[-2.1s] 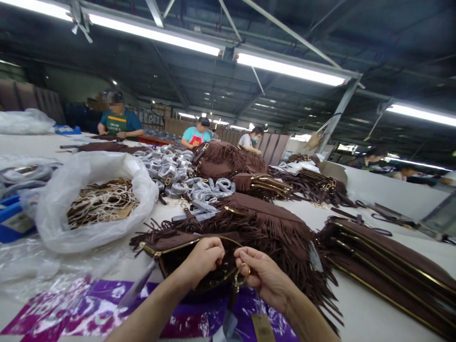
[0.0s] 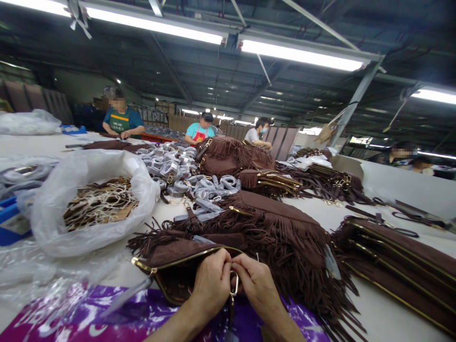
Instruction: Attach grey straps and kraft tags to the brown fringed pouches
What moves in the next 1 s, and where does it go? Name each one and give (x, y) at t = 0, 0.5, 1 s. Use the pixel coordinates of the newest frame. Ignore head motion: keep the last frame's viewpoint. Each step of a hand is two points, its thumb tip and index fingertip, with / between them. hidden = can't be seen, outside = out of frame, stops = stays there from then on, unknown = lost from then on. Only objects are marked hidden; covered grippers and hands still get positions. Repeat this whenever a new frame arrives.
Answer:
brown fringed pouch: (185, 262) (192, 265) (197, 269)
grey plastic-wrapped strap: (231, 331) outside outside
left hand: (229, 265)/(232, 272) (229, 257)/(230, 265) (167, 271)/(181, 262)

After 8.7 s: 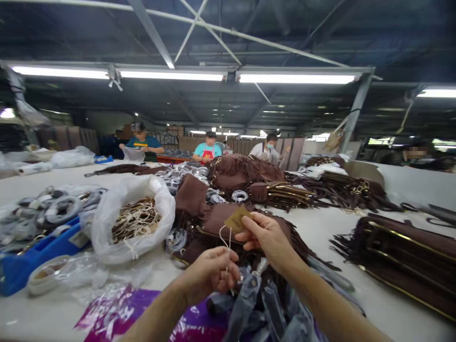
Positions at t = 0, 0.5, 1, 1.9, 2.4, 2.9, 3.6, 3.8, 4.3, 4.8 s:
brown fringed pouch: (239, 224) (239, 224) (239, 224) (252, 228) (259, 234) (256, 235) (258, 238) stops
grey plastic-wrapped strap: (244, 304) (244, 304) (303, 301) (302, 315) (305, 326) (279, 312) (264, 299) (260, 298) (248, 291) (251, 302)
kraft tag with string: (238, 220) (307, 309) outside hidden hidden (313, 339) hidden hidden hidden (315, 339)
left hand: (231, 250)/(235, 259) (283, 317)/(271, 331) (298, 275)/(288, 283) (223, 236)/(221, 238) (292, 273)/(294, 282) (280, 266)/(283, 287) (271, 270)/(273, 305) (270, 271)/(271, 304) (259, 267)/(256, 291) (257, 274)/(253, 297)
right hand: (240, 218)/(240, 223) (319, 306)/(301, 276) (349, 327)/outside (291, 270)/(288, 271) (299, 286)/(293, 297) (299, 305)/(299, 318) (282, 279)/(272, 282) (278, 279)/(264, 277) (301, 335)/(296, 336) (295, 297)/(286, 297)

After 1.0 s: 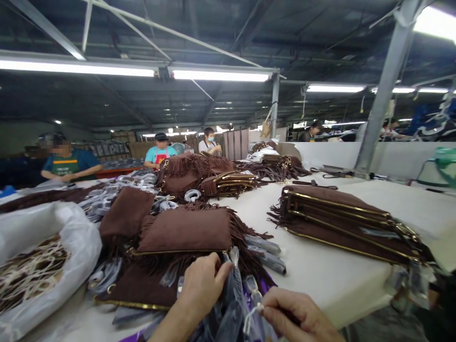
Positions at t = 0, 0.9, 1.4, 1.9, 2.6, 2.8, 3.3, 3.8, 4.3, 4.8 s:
brown fringed pouch: (187, 233) (187, 233) (183, 242) (179, 244) (181, 247) (179, 247) (178, 248) (178, 249) (173, 247) (169, 248)
grey plastic-wrapped strap: (234, 290) (237, 303) (229, 319) (203, 320) (188, 314) (183, 315) (173, 312) (175, 325) (169, 329) (170, 322)
kraft tag with string: (265, 318) hidden hidden (235, 330) hidden hidden hidden (223, 338) (211, 302) hidden
left hand: (230, 265)/(224, 277) (156, 254)/(157, 257) (218, 269)/(225, 275) (204, 268)/(215, 285) (192, 278)/(204, 312) (190, 280)/(201, 312) (182, 279)/(189, 304) (181, 288)/(180, 316) (179, 287)/(178, 318) unknown
right hand: (259, 302)/(266, 325) (228, 261)/(225, 263) (225, 279)/(226, 290) (224, 300)/(227, 312) (211, 279)/(206, 285) (204, 282)/(195, 285) (226, 331)/(219, 337) (206, 302)/(205, 302) (195, 267)/(201, 266) (186, 307)/(192, 296)

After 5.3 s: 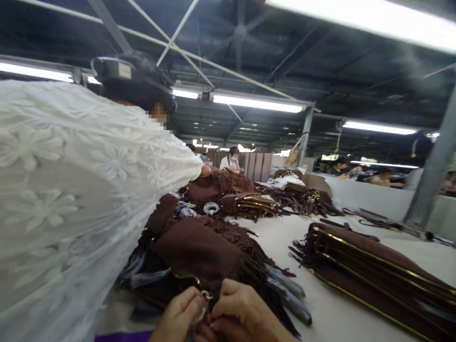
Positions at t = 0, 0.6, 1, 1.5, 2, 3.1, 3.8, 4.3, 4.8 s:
grey plastic-wrapped strap: (197, 321) (191, 331) (190, 329) (189, 327) (189, 328) outside outside outside outside
kraft tag with string: hidden (239, 307) (237, 304) (238, 305) (235, 312) hidden hidden outside (220, 327)
left hand: (208, 297)/(206, 314) (212, 298)/(207, 318) (211, 297)/(207, 319) (210, 298)/(205, 319) (208, 299)/(203, 320) (193, 308)/(197, 312) (189, 290)/(186, 292) (178, 307)/(174, 328) (191, 302)/(188, 317)
right hand: (209, 329)/(210, 338) (226, 276)/(227, 290) (222, 273)/(222, 286) (222, 277)/(223, 289) (218, 285)/(219, 297) (207, 294)/(207, 305) (212, 305)/(198, 290) (224, 314)/(226, 326) (212, 304)/(205, 316)

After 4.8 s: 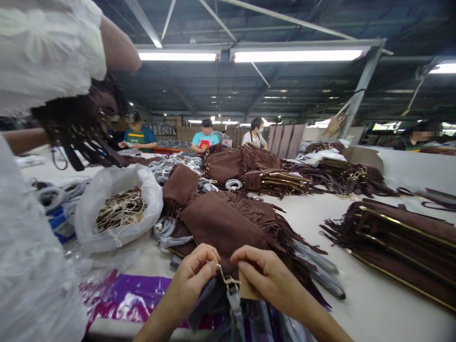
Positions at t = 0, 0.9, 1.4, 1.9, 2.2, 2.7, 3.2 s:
kraft tag with string: (249, 286) (238, 305) (237, 301) (238, 295) (233, 288) (225, 278) (228, 296)
left hand: (220, 263)/(217, 273) (211, 278)/(208, 291) (220, 279)/(215, 290) (221, 282)/(215, 294) (220, 286)/(215, 296) (229, 300)/(240, 294) (226, 292)/(228, 288)
right hand: (239, 266)/(233, 275) (217, 286)/(220, 301) (219, 278)/(226, 296) (222, 268)/(230, 284) (224, 264)/(229, 278) (231, 257)/(229, 272) (227, 278)/(227, 294)

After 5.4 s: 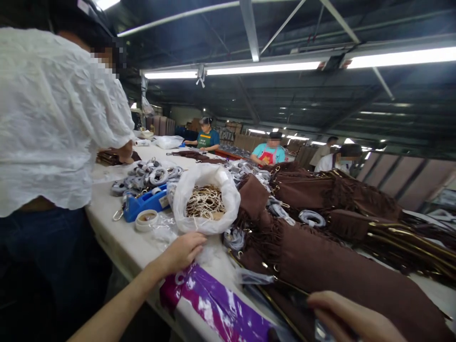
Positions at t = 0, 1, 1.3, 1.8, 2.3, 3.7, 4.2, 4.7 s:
brown fringed pouch: (349, 280) (349, 280) (349, 280) (349, 280) (349, 280) (349, 280) (349, 280) (435, 308)
left hand: (201, 249)/(211, 245) (202, 257)/(213, 252) (202, 259)/(213, 252) (216, 260)/(224, 262) (212, 255)/(220, 256) outside outside (327, 269)/(323, 276)
right hand: (290, 312)/(287, 315) (249, 274)/(241, 278) (247, 300)/(243, 307) (286, 304)/(285, 315) (286, 308)/(290, 326) unknown

